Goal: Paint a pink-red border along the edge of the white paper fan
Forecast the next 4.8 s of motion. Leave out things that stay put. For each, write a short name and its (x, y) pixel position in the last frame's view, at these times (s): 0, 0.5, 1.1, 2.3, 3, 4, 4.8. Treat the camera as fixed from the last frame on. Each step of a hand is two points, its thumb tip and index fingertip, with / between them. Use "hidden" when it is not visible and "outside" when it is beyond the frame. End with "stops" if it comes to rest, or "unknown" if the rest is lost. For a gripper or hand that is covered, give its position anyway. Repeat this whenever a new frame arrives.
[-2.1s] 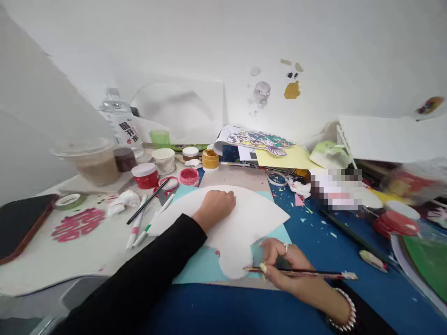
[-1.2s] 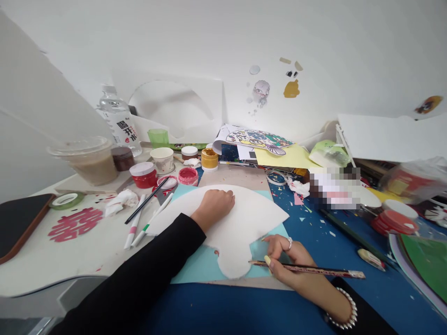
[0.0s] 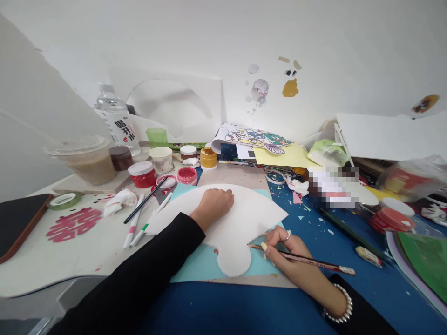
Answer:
red and black pencil: (302, 259) (302, 256) (301, 251) (309, 244) (316, 243) (322, 237) (325, 233)
right hand: (266, 247)/(273, 254) (267, 244)/(272, 252) (270, 238)/(276, 244) (279, 231)/(284, 239) (285, 228)/(292, 236) (293, 221)/(298, 230) (297, 218)/(301, 226)

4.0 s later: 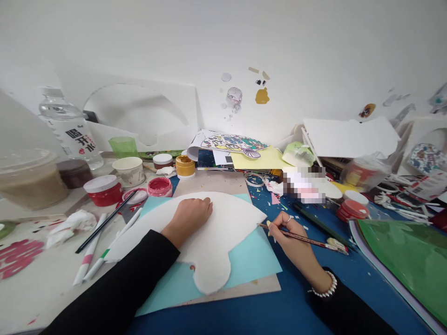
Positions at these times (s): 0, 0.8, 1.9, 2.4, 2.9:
left hand: (210, 204)/(204, 209) (211, 204)/(205, 209) (207, 203)/(203, 209) (200, 225)/(204, 222) (199, 298)/(188, 258)
right hand: (271, 224)/(276, 233) (274, 220)/(278, 228) (276, 214)/(279, 222) (275, 216)/(273, 217) (275, 217)/(274, 219)

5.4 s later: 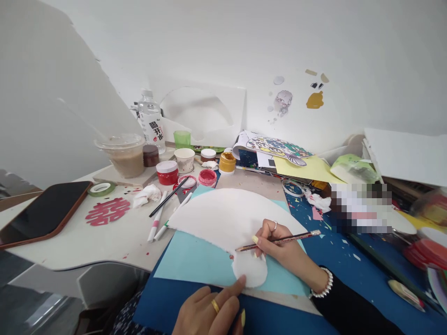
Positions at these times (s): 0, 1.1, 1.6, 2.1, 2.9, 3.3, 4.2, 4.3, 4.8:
red and black pencil: (275, 241) (264, 223) (264, 223) (261, 224) (254, 220) (253, 217) (250, 220) (250, 219) (247, 218)
right hand: (255, 238)/(265, 244) (246, 221)/(256, 231) (244, 223)/(254, 232) (241, 224)/(253, 232) (235, 219)/(246, 228) (237, 217)/(247, 224) (232, 219)/(243, 228) (232, 220)/(243, 228) (229, 218)/(237, 224)

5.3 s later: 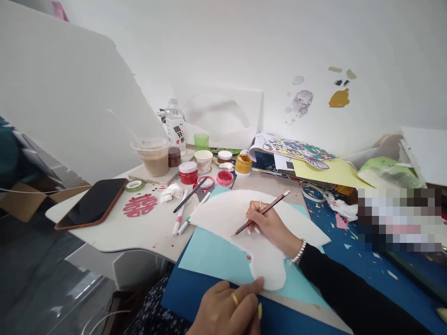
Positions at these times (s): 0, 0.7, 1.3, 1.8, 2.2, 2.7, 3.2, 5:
red and black pencil: (261, 214) (258, 216) (253, 208) (251, 208) (250, 209) (248, 210) (244, 205) (251, 198)
left hand: (249, 302)/(256, 314) (249, 303)/(258, 313) (252, 297)/(253, 313) (249, 297)/(255, 312) (251, 299)/(253, 312) (252, 298)/(254, 312) (254, 294)/(254, 313) (257, 300)/(255, 308)
right hand: (245, 211)/(254, 222) (240, 214)/(250, 223) (238, 203)/(243, 217) (237, 205)/(240, 218) (236, 206)/(239, 219) (232, 205)/(237, 219) (228, 202)/(233, 214) (227, 197)/(234, 208)

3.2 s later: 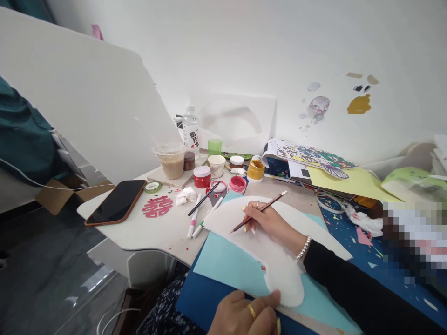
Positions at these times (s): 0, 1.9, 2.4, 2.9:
red and black pencil: (258, 212) (267, 205) (243, 206) (243, 206)
right hand: (242, 208)/(247, 221) (242, 204)/(249, 214) (229, 203)/(234, 215) (229, 205)/(233, 215)

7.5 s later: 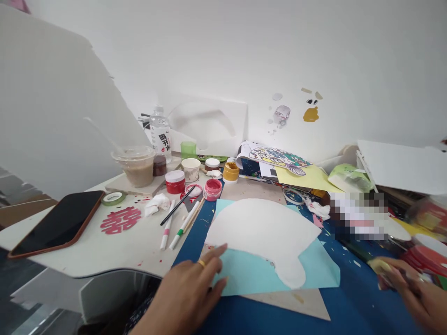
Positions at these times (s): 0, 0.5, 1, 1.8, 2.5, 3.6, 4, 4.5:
red and black pencil: hidden (213, 221) (205, 228) (204, 227) (204, 226) (264, 199) (247, 230) (249, 230)
left hand: (217, 273)/(217, 270) (228, 282)/(224, 276) (231, 279)/(228, 277) (231, 286)/(231, 276) (235, 286)/(233, 274) (204, 259)/(204, 251) (201, 261)/(205, 248) (200, 262)/(204, 250)

